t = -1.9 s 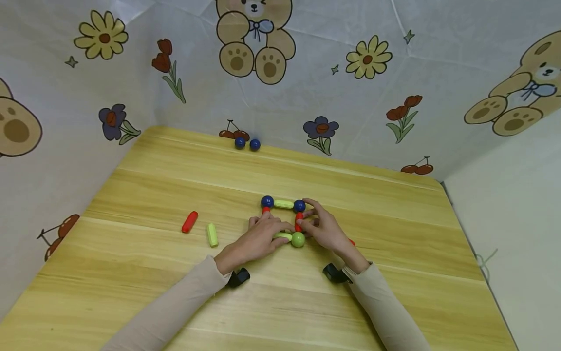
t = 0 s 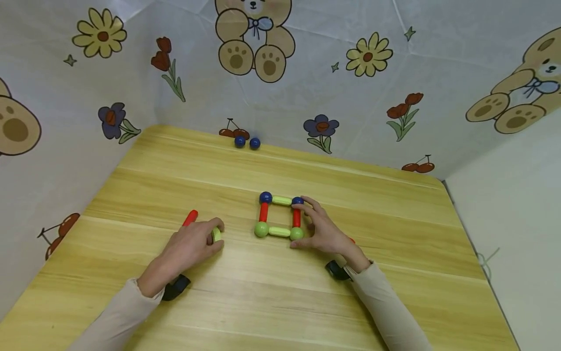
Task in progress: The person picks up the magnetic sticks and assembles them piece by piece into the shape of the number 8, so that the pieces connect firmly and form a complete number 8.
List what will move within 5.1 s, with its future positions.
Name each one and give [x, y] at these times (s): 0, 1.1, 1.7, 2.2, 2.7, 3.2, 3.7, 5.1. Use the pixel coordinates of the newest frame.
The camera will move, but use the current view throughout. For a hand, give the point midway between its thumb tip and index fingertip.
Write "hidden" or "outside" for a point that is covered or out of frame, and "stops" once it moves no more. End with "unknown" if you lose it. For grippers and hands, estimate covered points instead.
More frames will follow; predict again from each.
light green magnetic stick: [216, 235] [260, 239] stops
blue magnetic ball: [240, 141] [240, 141] [240, 141] [240, 141] [240, 143] [242, 151] [243, 172] [257, 255]
left hand: [226, 239] [269, 241] [254, 196] [242, 139] [248, 144] [251, 151] [252, 174] [262, 260]

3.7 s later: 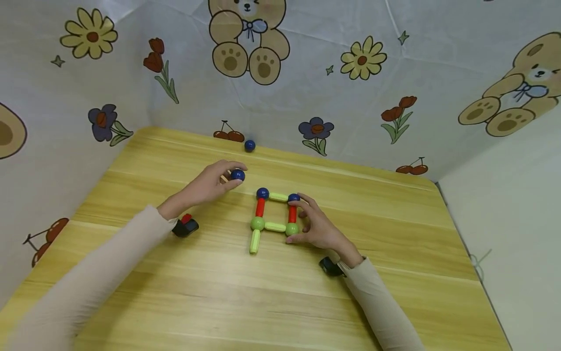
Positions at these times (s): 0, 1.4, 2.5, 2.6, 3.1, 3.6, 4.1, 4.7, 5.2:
blue magnetic ball: [238, 175] [252, 259] [251, 259] [251, 259] [250, 260] [253, 260] stops
red magnetic stick: hidden hidden [340, 240] [339, 240] [317, 243] [288, 256] [274, 263] stops
left hand: [247, 176] [257, 264] [261, 261] [261, 261] [261, 261] [264, 263] stops
right hand: [291, 222] [291, 222] [339, 242] [338, 243] [315, 247] [286, 259] [272, 266] [273, 265] [274, 235]

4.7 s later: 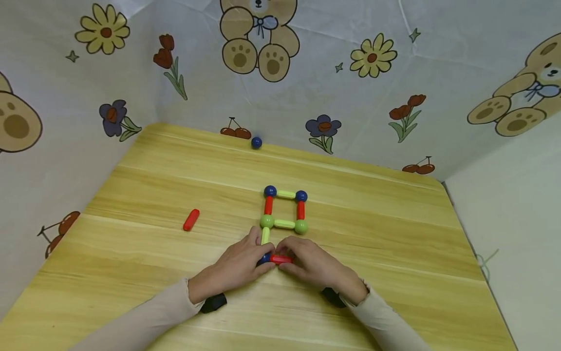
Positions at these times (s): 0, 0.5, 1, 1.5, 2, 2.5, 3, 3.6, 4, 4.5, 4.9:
blue magnetic ball: [257, 142] [257, 142] [257, 142] [254, 143] [256, 147] [271, 167] [315, 233] [303, 260] [298, 261] stops
right hand: [280, 261] [281, 232] [270, 158] [256, 142] [256, 149] [270, 168] [313, 236] [301, 265] [296, 266] [290, 249] [248, 227]

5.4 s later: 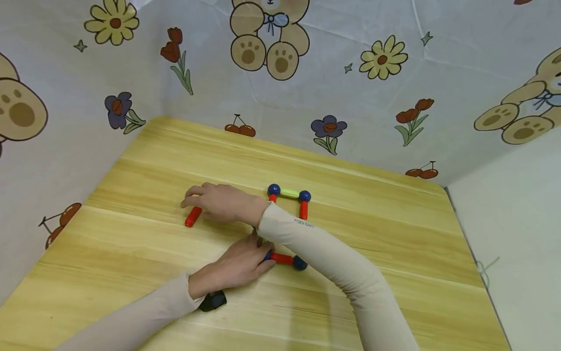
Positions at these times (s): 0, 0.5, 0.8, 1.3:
red magnetic stick: [193, 216] [199, 225] [242, 194] [310, 230]
right hand: [195, 214] [200, 225] [238, 198] [310, 226]

